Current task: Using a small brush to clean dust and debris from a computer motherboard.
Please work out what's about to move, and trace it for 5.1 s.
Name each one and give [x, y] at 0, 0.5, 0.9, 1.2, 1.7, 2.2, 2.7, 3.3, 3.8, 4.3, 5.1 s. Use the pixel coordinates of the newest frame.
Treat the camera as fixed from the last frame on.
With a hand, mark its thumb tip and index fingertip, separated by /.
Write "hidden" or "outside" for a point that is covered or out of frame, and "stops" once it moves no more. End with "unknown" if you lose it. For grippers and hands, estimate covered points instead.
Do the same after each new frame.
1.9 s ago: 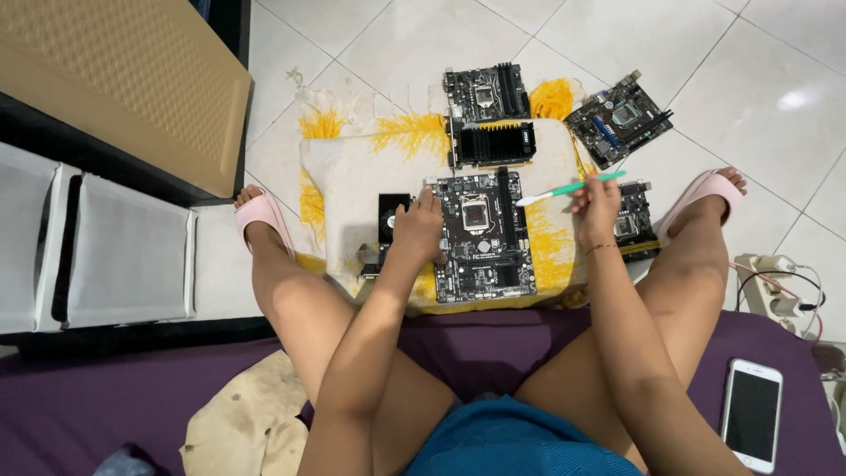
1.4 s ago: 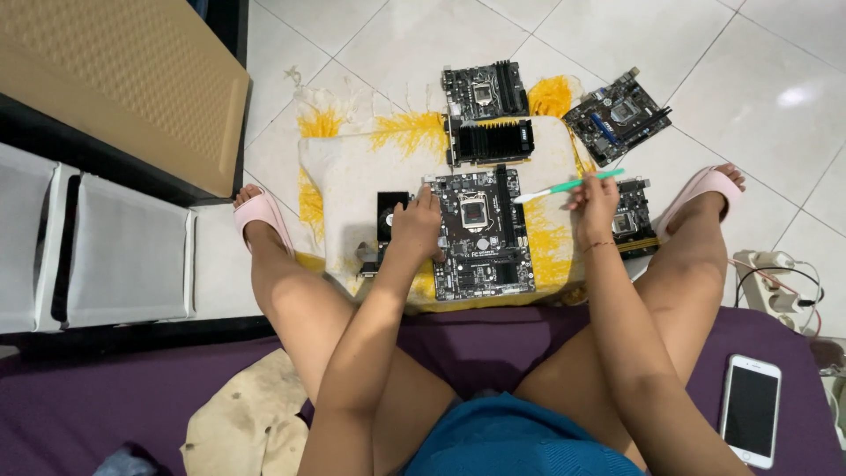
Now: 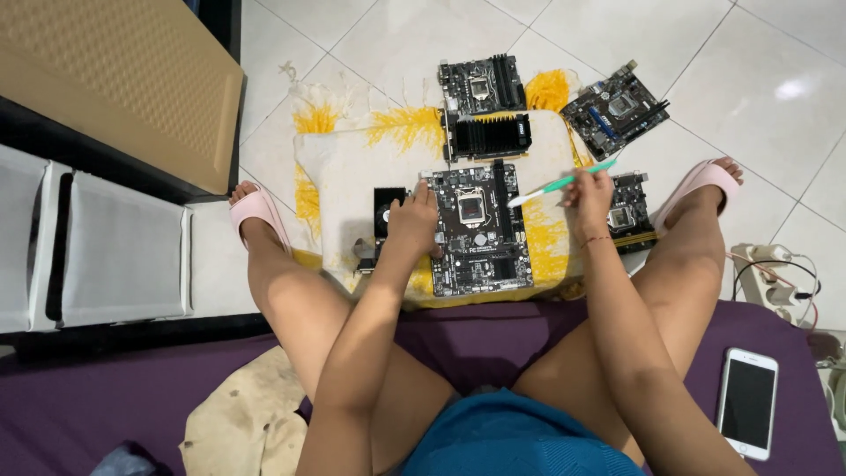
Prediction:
right hand: [575, 168]/[582, 172] [579, 171]/[583, 172] [577, 169]/[584, 171] [583, 169]/[589, 171] [584, 170]/[590, 172] [575, 170]/[580, 171] [569, 172]/[571, 172] [569, 174]/[568, 171] stops

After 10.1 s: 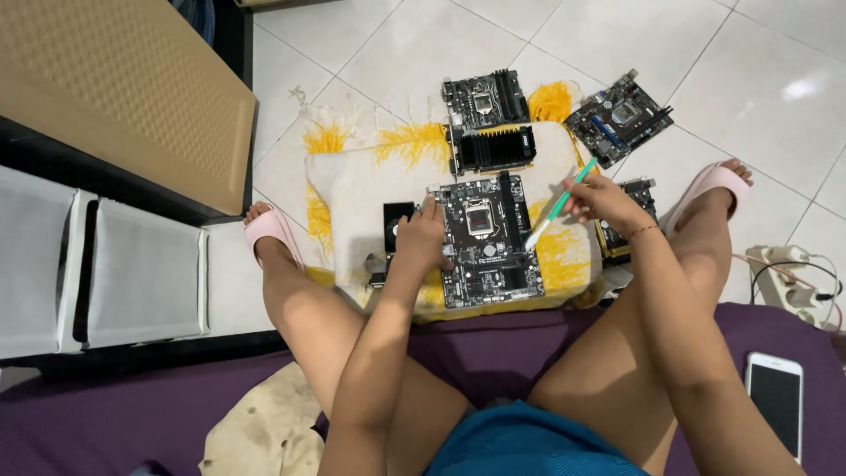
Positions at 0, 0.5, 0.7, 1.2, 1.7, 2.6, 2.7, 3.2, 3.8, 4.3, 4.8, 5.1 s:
green and white toothbrush: [562, 202] [563, 200] [561, 198] [559, 204] [572, 183] [568, 181] [573, 179] [572, 182] [572, 184] [556, 198] [557, 173] [552, 171]
right hand: [563, 182]/[564, 192] [566, 180]/[567, 188] [566, 178]/[565, 186] [561, 185]/[561, 194] [580, 165]/[579, 175] [581, 168]/[575, 180] [585, 164]/[581, 176] [583, 166]/[579, 179] [583, 168]/[581, 180] [561, 180]/[563, 194] [570, 157]/[568, 168] [564, 155]/[564, 165]

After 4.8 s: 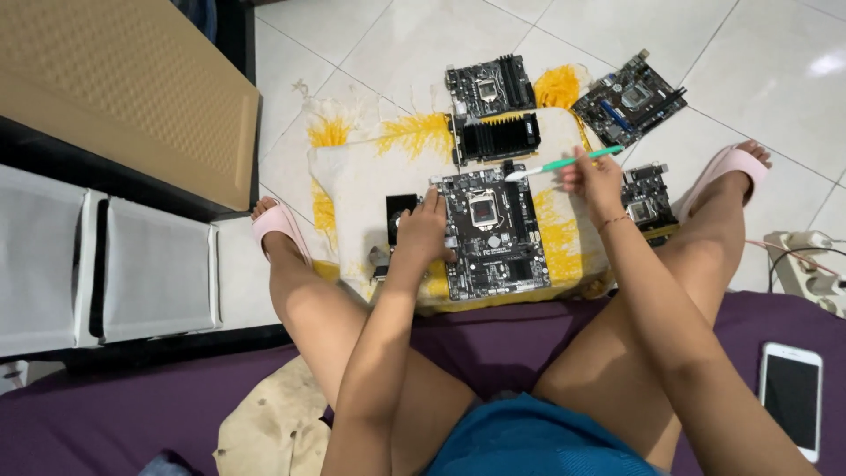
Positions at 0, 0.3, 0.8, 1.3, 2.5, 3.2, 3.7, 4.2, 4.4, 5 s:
green and white toothbrush: [563, 163] [558, 160] [568, 159] [565, 165] [567, 171] [557, 184] [566, 178] [547, 196] [559, 182] [558, 183]
right hand: [576, 146]/[575, 157] [570, 144]/[570, 154] [582, 140]/[580, 153] [578, 146]/[579, 161] [576, 156]/[578, 172] [565, 166]/[569, 180] [576, 161]/[578, 175] [549, 177]/[555, 189] [565, 159]/[564, 179] [564, 165]/[568, 177]

